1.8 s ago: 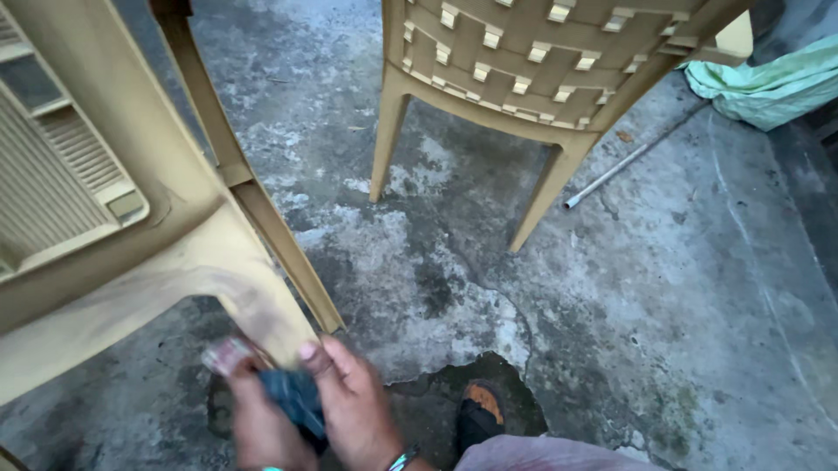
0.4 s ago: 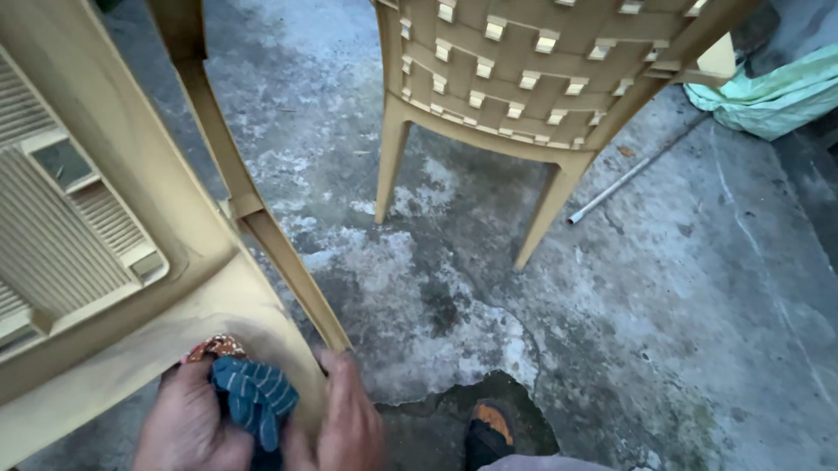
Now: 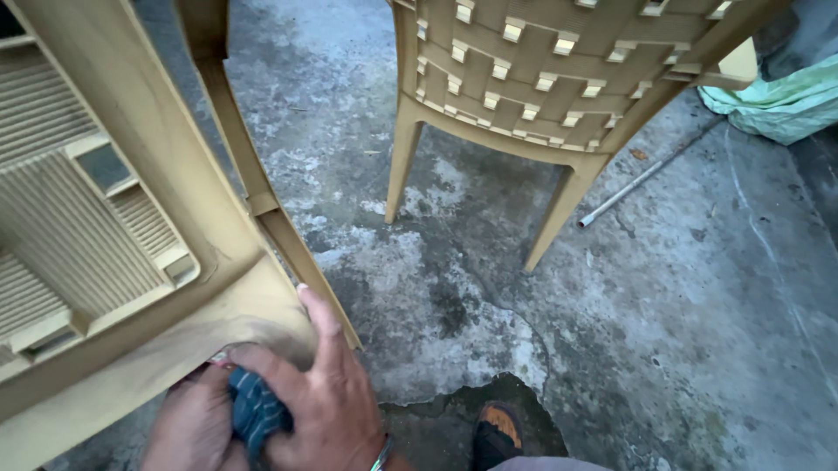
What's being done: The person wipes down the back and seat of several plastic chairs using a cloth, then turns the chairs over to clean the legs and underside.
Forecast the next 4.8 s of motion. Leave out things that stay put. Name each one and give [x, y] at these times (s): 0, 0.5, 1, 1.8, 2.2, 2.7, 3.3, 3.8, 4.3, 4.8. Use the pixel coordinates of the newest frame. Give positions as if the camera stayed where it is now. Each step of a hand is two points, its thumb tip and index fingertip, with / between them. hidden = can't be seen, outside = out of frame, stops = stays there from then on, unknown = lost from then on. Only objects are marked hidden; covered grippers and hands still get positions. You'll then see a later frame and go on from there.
beige plastic armchair: [164, 281] [163, 278] [152, 275] [116, 264] [86, 265] [103, 264] outside outside outside outside
blue patterned cloth: [255, 406] [267, 390] [277, 338] [267, 303] [312, 274] [273, 266] [256, 216] [262, 256] [259, 258] [313, 283]
left hand: [230, 347]/[236, 322] [237, 361]/[247, 338] [199, 331]/[243, 318] [203, 343]/[216, 318] [200, 343]/[206, 309] [224, 346]/[214, 330] [218, 346]/[215, 367] [103, 290]/[75, 194] [154, 329]/[156, 186] [232, 153]/[334, 11]
right hand: [269, 409]/[239, 349] [274, 405]/[281, 335] [313, 299]/[311, 276] [295, 281]/[310, 238] [364, 204]/[365, 209] [317, 188]/[281, 215] [286, 155]/[283, 171] [247, 151]/[262, 157] [217, 213]/[233, 155] [273, 253]/[271, 186]

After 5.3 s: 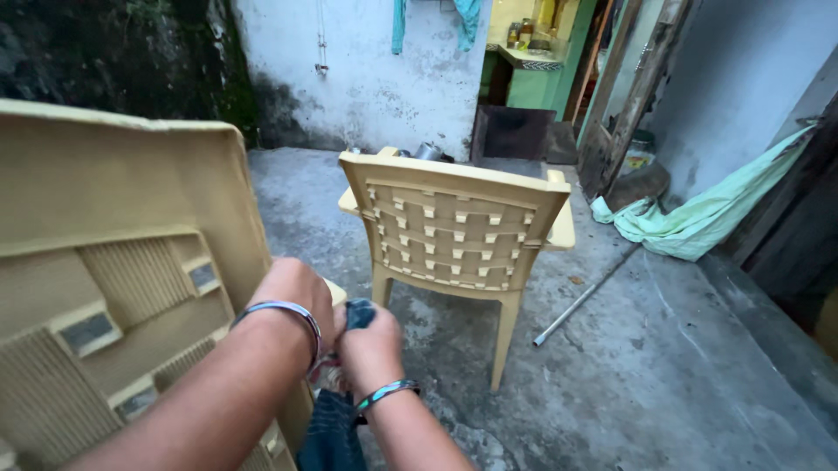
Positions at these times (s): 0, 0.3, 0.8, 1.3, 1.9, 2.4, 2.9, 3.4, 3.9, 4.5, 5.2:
beige plastic armchair: [151, 366] [157, 352] [151, 354] [108, 364] [126, 363] [3, 400] outside outside outside outside outside
blue patterned cloth: [334, 386] [339, 369] [343, 372] [287, 359] [306, 320] [195, 338] [135, 330] [66, 350] [86, 402] [86, 417] outside
left hand: [346, 320]/[305, 315] [334, 340]/[302, 325] [315, 355]/[297, 345] [252, 333]/[229, 327] [219, 318]/[186, 301] [104, 329]/[85, 299] [30, 282]/[38, 258] outside outside [21, 373]/outside outside
right hand: [340, 316]/[341, 318] [359, 297]/[368, 308] [329, 289]/[317, 289] [292, 278]/[287, 277] [296, 242]/[313, 247] [151, 252]/[151, 262] [84, 215]/[104, 245] outside outside/[44, 301] [26, 400]/[60, 336] outside

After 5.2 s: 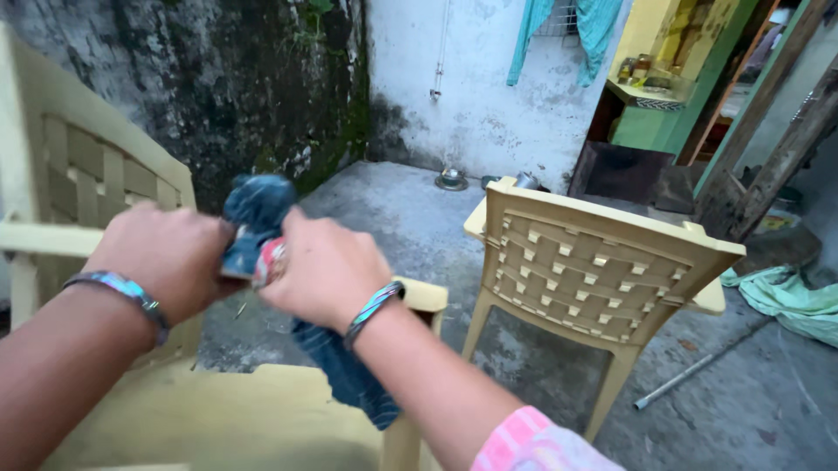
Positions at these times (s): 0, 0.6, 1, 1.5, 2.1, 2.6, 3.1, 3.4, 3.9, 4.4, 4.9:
beige plastic armchair: [196, 392] [123, 453] outside outside outside outside outside outside outside outside outside
blue patterned cloth: [275, 262] [244, 360] [191, 335] [202, 361] [224, 454] outside [227, 469] [253, 449] outside outside outside
left hand: [237, 289]/[210, 268] [238, 344]/[237, 291] [203, 438]/[157, 391] [265, 468]/[148, 392] outside/[116, 437] outside/[147, 464] outside outside outside outside outside
right hand: [260, 283]/[293, 242] [264, 336]/[291, 277] [178, 350]/[232, 306] [176, 387]/[234, 350] outside/[237, 445] outside/[221, 439] [261, 453]/[286, 405] [291, 427]/[303, 389] outside outside outside

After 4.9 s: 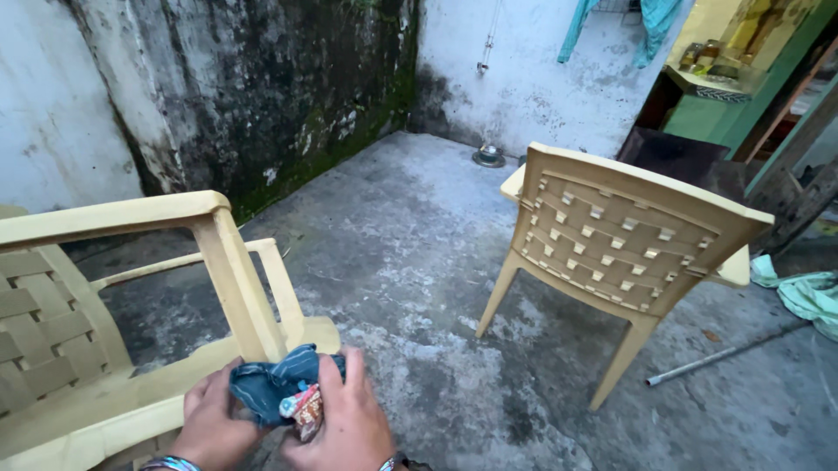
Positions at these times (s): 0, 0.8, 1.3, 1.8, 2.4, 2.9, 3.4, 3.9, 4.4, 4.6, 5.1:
beige plastic armchair: [138, 386] [148, 398] [188, 391] [195, 380] [184, 384] [195, 380] [187, 385] [193, 382] [199, 379] [203, 376] [206, 379]
blue patterned cloth: [285, 390] [289, 398] [345, 458] [339, 419] [342, 455] [365, 414] [369, 423] [369, 429] [373, 463] outside [382, 449]
left hand: [279, 423]/[237, 358] [299, 420]/[306, 404] [297, 403]/[308, 394] [291, 409]/[291, 395] [286, 411]/[293, 400] [304, 410]/[309, 409] [304, 423]/[313, 416] [300, 406]/[309, 398] [298, 402]/[306, 395] [294, 392]/[301, 384] [306, 400]/[296, 399]
right hand: [292, 439]/[318, 353] [306, 434]/[322, 361] [348, 443]/[364, 423] [363, 453]/[378, 408] [357, 448]/[360, 421] [359, 373]/[326, 399] [360, 382]/[314, 407] [368, 402]/[327, 418] [380, 427]/[344, 435] [381, 436]/[346, 444] [384, 427]/[343, 428]

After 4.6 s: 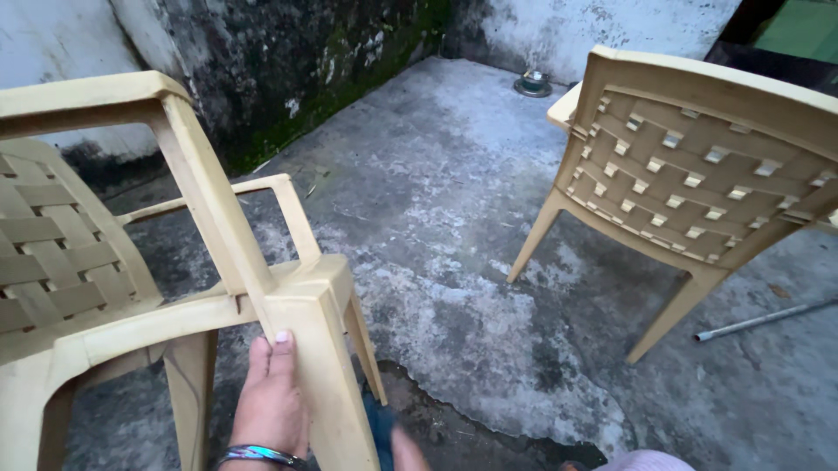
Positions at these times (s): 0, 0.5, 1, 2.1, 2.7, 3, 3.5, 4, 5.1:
beige plastic armchair: [170, 314] [178, 317] [155, 322] [112, 337] [87, 348] [75, 350] [72, 358] [116, 368] [163, 337]
blue patterned cloth: [377, 425] [383, 401] [312, 359] [244, 386] [265, 381] [265, 398] [268, 420] [303, 416] outside
left hand: [279, 337]/[291, 327] [294, 347]/[288, 342] [271, 355]/[287, 342] [305, 377]/[297, 348] [301, 414]/[270, 383] [305, 413]/[279, 382] [245, 380]/[252, 364] [310, 421]/[310, 394] outside/[343, 457]
right hand: [385, 385]/[347, 389] [387, 378]/[341, 375] [326, 415]/[334, 375] [240, 364]/[258, 301] [231, 368]/[259, 321] [224, 368]/[259, 321] [205, 360]/[262, 334] [308, 390]/[352, 339] [356, 383]/[340, 380]

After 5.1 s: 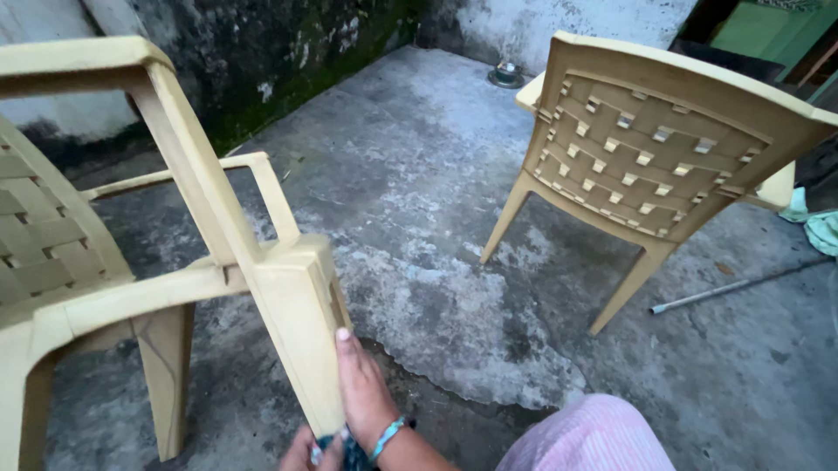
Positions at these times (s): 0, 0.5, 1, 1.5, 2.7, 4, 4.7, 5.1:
beige plastic armchair: [164, 288] [181, 277] [210, 281] [217, 245] [216, 256] [221, 256] [219, 259] [213, 261]
blue patterned cloth: [338, 451] [338, 438] [325, 398] [312, 388] [321, 416] [356, 332] [366, 365] [369, 377]
left hand: [337, 434]/[331, 417] [282, 386]/[308, 402] [271, 367]/[309, 378] [258, 348]/[293, 362] [289, 349]/[300, 345] [305, 363]/[306, 358] [307, 367]/[325, 355] [327, 321]/[299, 320]
right hand: [347, 330]/[330, 334] [346, 320]/[329, 331] [345, 337]/[338, 344] [344, 381]/[335, 360] [325, 429]/[315, 379] [367, 324]/[355, 326] [361, 360]/[372, 342] [355, 349]/[367, 332]

